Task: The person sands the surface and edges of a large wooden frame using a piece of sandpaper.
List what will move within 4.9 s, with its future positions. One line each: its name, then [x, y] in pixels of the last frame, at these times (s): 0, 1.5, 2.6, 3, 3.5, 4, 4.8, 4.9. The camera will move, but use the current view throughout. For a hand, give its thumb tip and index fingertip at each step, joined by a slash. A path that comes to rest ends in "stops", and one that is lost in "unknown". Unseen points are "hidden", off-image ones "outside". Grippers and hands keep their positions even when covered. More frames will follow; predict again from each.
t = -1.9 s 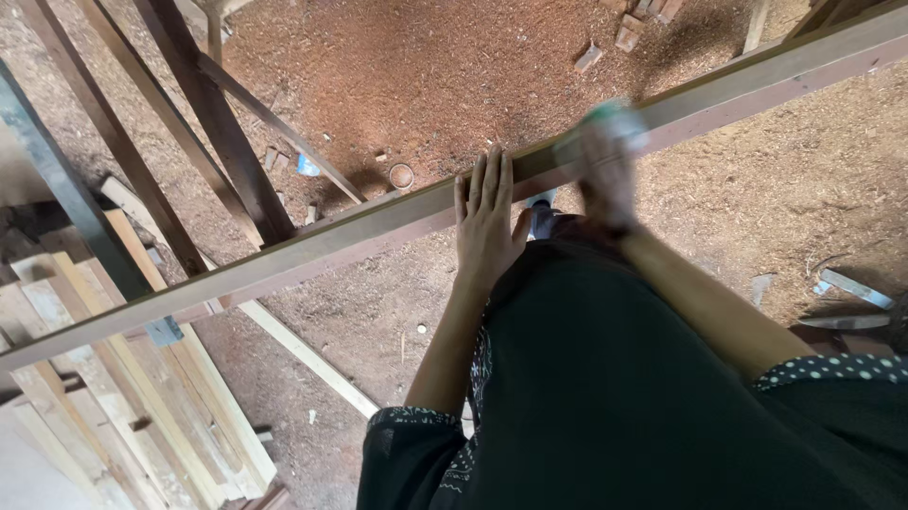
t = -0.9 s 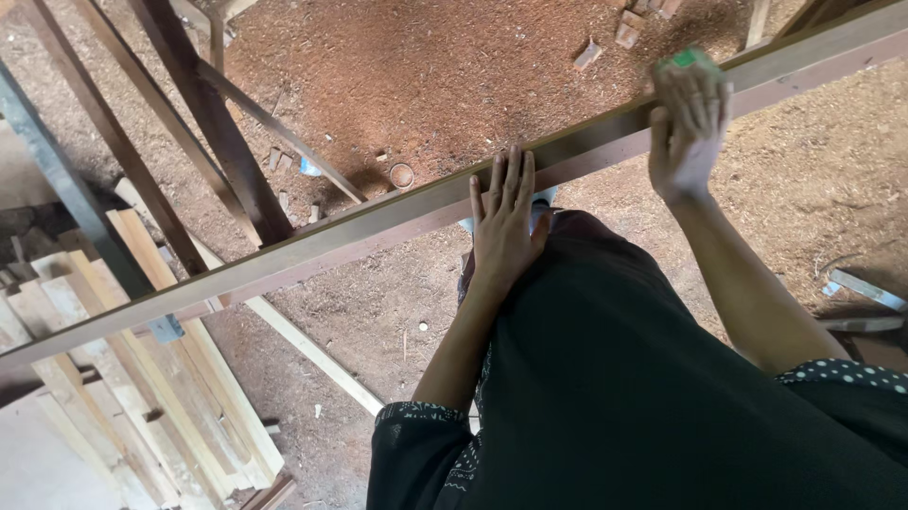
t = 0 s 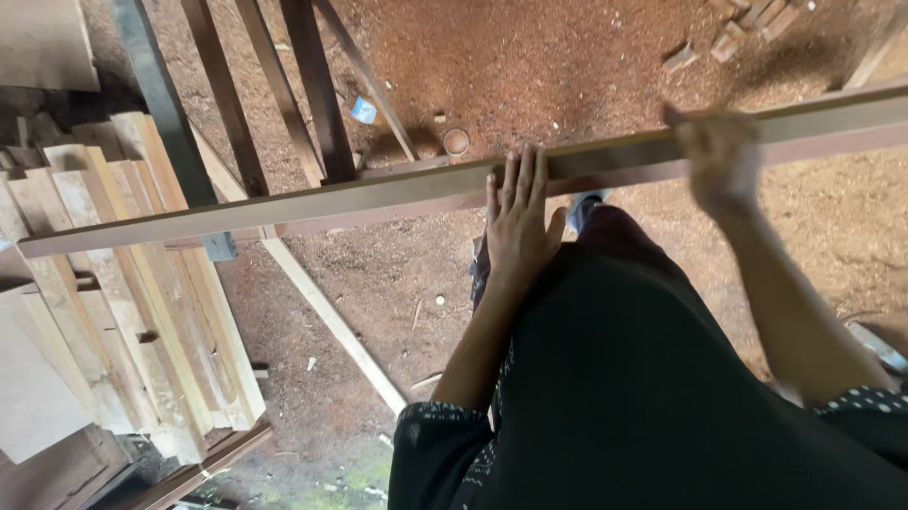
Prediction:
green and white sandpaper: hidden [704, 133] [572, 134] [506, 144] [483, 142] [523, 135] [385, 136] [369, 131]
left hand: [566, 208]/[539, 152] [530, 188]/[518, 138] [519, 200]/[499, 137] [467, 190]/[432, 138] [417, 186]/[383, 136] [388, 203]/[359, 147] [308, 205]/[261, 158] [296, 199]/[239, 157]
right hand: [674, 129]/[660, 131] [637, 173]/[644, 137] [553, 173]/[551, 142] [507, 182]/[499, 144] [471, 185]/[461, 146] [486, 169]/[487, 126] [365, 164]/[361, 130] [351, 173]/[341, 142]

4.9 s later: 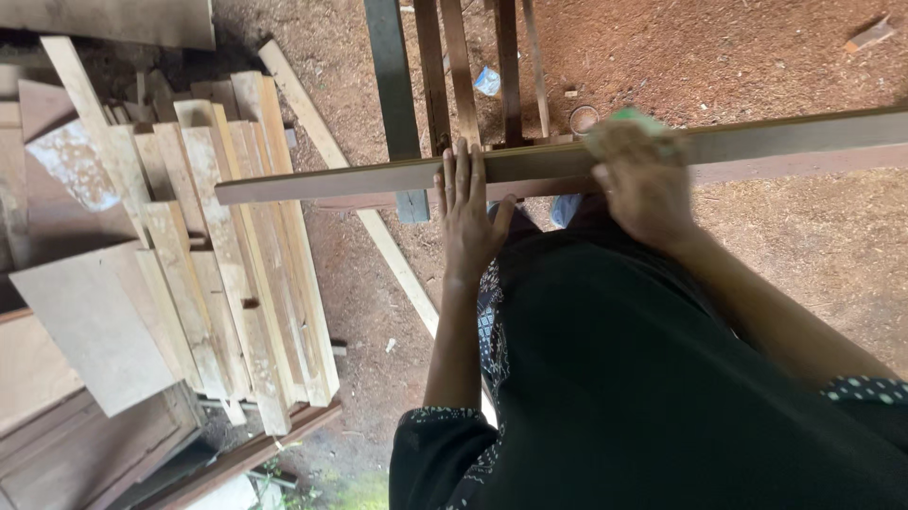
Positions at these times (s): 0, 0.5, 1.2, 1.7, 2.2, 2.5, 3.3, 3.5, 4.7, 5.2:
green and white sandpaper: [626, 130] [514, 136] [504, 138] [502, 161] [605, 151] [572, 148] [539, 150] [582, 138] [542, 150] [548, 154]
left hand: [513, 195]/[471, 146] [476, 195]/[448, 135] [436, 194]/[420, 148] [440, 200]/[422, 146] [449, 206]/[433, 152] [452, 207]/[435, 152] stops
right hand: [590, 174]/[584, 139] [509, 183]/[504, 143] [490, 172]/[495, 129] [491, 192]/[486, 161] [565, 193]/[569, 155] [536, 189]/[537, 158] [538, 180]/[543, 147] [550, 175]/[549, 145] [537, 184]/[535, 159] [530, 189]/[522, 164]

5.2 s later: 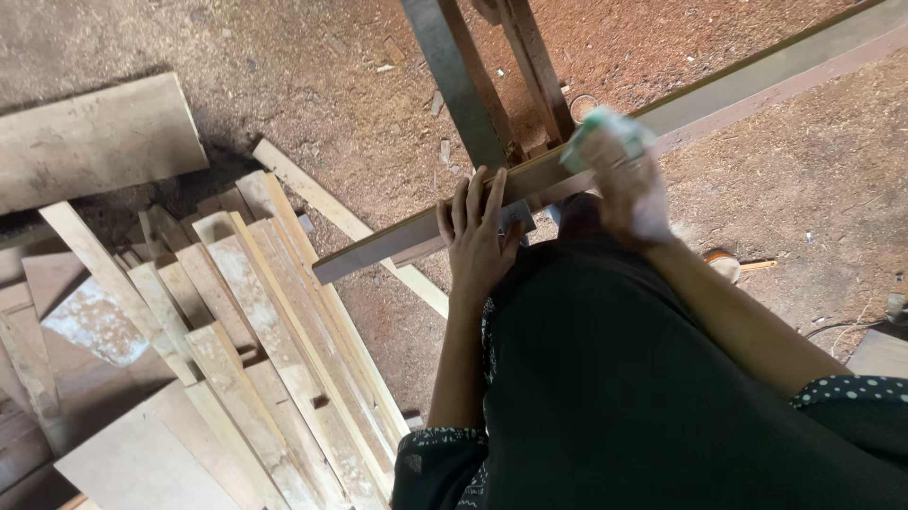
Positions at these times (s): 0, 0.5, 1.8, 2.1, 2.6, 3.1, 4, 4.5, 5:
green and white sandpaper: [604, 136] [552, 158] [580, 158] [592, 156] [630, 119] [605, 135] [572, 166] [562, 156] [562, 140]
right hand: [596, 176]/[579, 156] [550, 189]/[542, 154] [595, 183]/[585, 172] [603, 181]/[598, 172] [617, 160]/[613, 154] [599, 170]/[594, 156] [580, 192]/[575, 178] [558, 195]/[548, 176] [565, 197]/[538, 184]

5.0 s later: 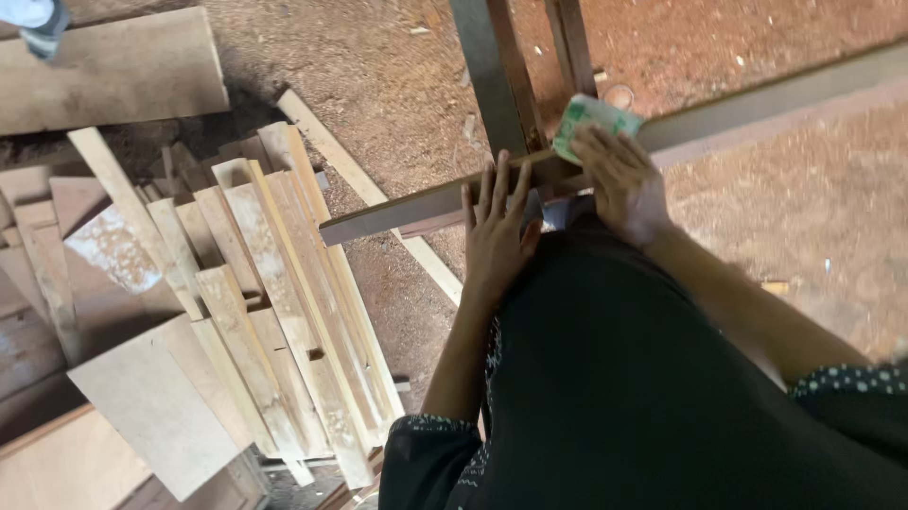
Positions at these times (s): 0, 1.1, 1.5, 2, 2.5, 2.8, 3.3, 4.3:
green and white sandpaper: [594, 127] [479, 169] [437, 174] [471, 171] [514, 153] [530, 143] [510, 165] [587, 140]
left hand: [541, 220]/[529, 167] [457, 238]/[425, 190] [429, 232]/[394, 189] [427, 230]/[397, 186] [450, 228]/[432, 187] [461, 224]/[445, 190] [474, 222]/[458, 188] [506, 226]/[492, 188]
right hand: [589, 187]/[563, 170] [483, 198]/[448, 184] [456, 211]/[428, 191] [484, 206]/[452, 184] [496, 190]/[493, 173] [508, 180]/[509, 173] [520, 187]/[517, 181] [563, 170]/[563, 155]

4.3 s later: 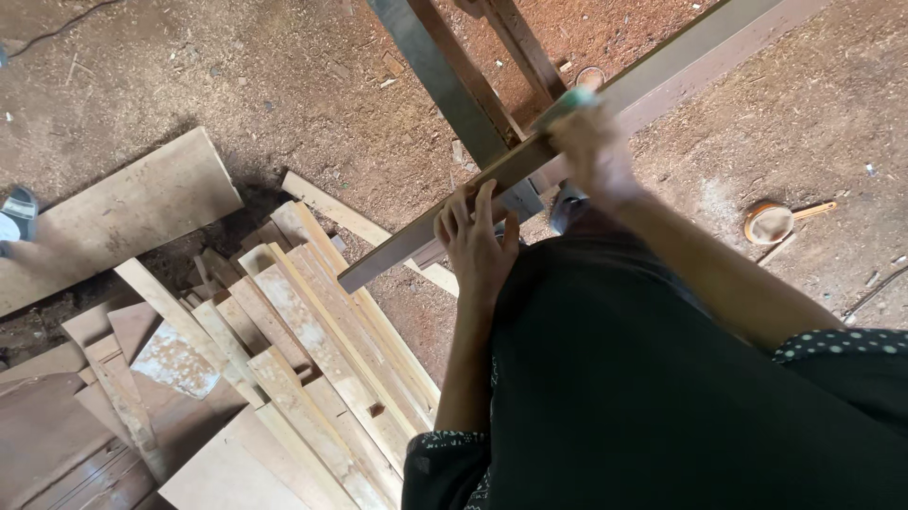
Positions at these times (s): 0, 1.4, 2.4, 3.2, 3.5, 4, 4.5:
green and white sandpaper: [567, 109] [597, 64] [623, 76] [686, 33] [668, 50] [674, 57] [617, 101]
left hand: [514, 214]/[490, 183] [537, 192]/[512, 163] [559, 187]/[541, 153] [578, 188]/[565, 148] [585, 189]/[568, 149] [565, 190]/[555, 157] [563, 189]/[552, 159]
right hand: [554, 145]/[548, 131] [578, 105]/[568, 109] [619, 112]/[606, 99] [657, 73]/[657, 75] [644, 85]/[640, 87] [655, 99]/[651, 99] [614, 133]/[600, 126]

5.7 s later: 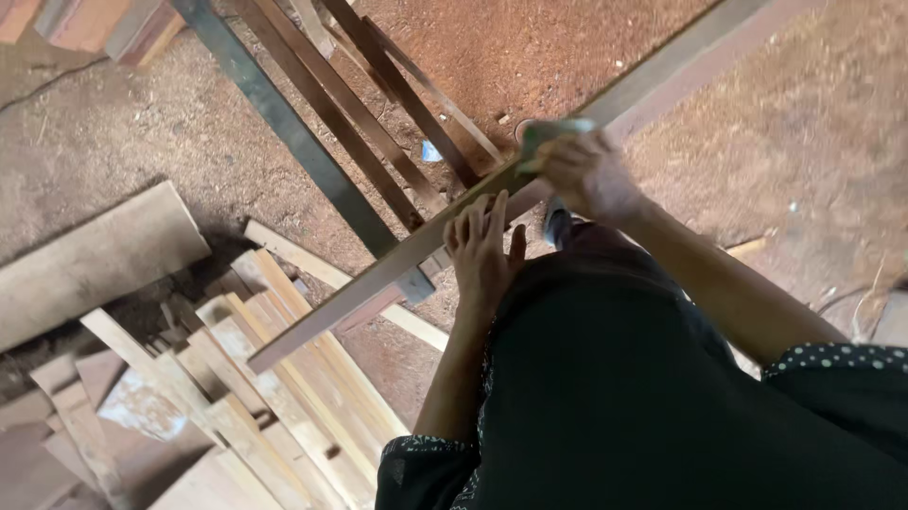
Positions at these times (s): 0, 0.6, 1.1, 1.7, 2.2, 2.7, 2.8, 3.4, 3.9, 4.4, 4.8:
green and white sandpaper: [553, 142] [570, 127] [570, 117] [590, 113] [571, 111] [575, 94] [612, 62] [626, 64] [651, 29] [626, 52] [696, 23]
left hand: [523, 226]/[501, 193] [536, 207]/[514, 178] [540, 209]/[519, 177] [560, 206]/[542, 168] [574, 192]/[541, 154] [555, 180]/[531, 153] [556, 181]/[532, 154] [569, 178]/[552, 149] stops
right hand: [548, 160]/[547, 154] [574, 144]/[562, 134] [569, 131]/[566, 126] [591, 134]/[592, 123] [575, 150]/[582, 143] [574, 145]/[570, 131] [596, 112]/[583, 109] [605, 91]/[612, 82] [611, 71]/[612, 72] [594, 89]/[595, 85] [652, 57]/[656, 50]

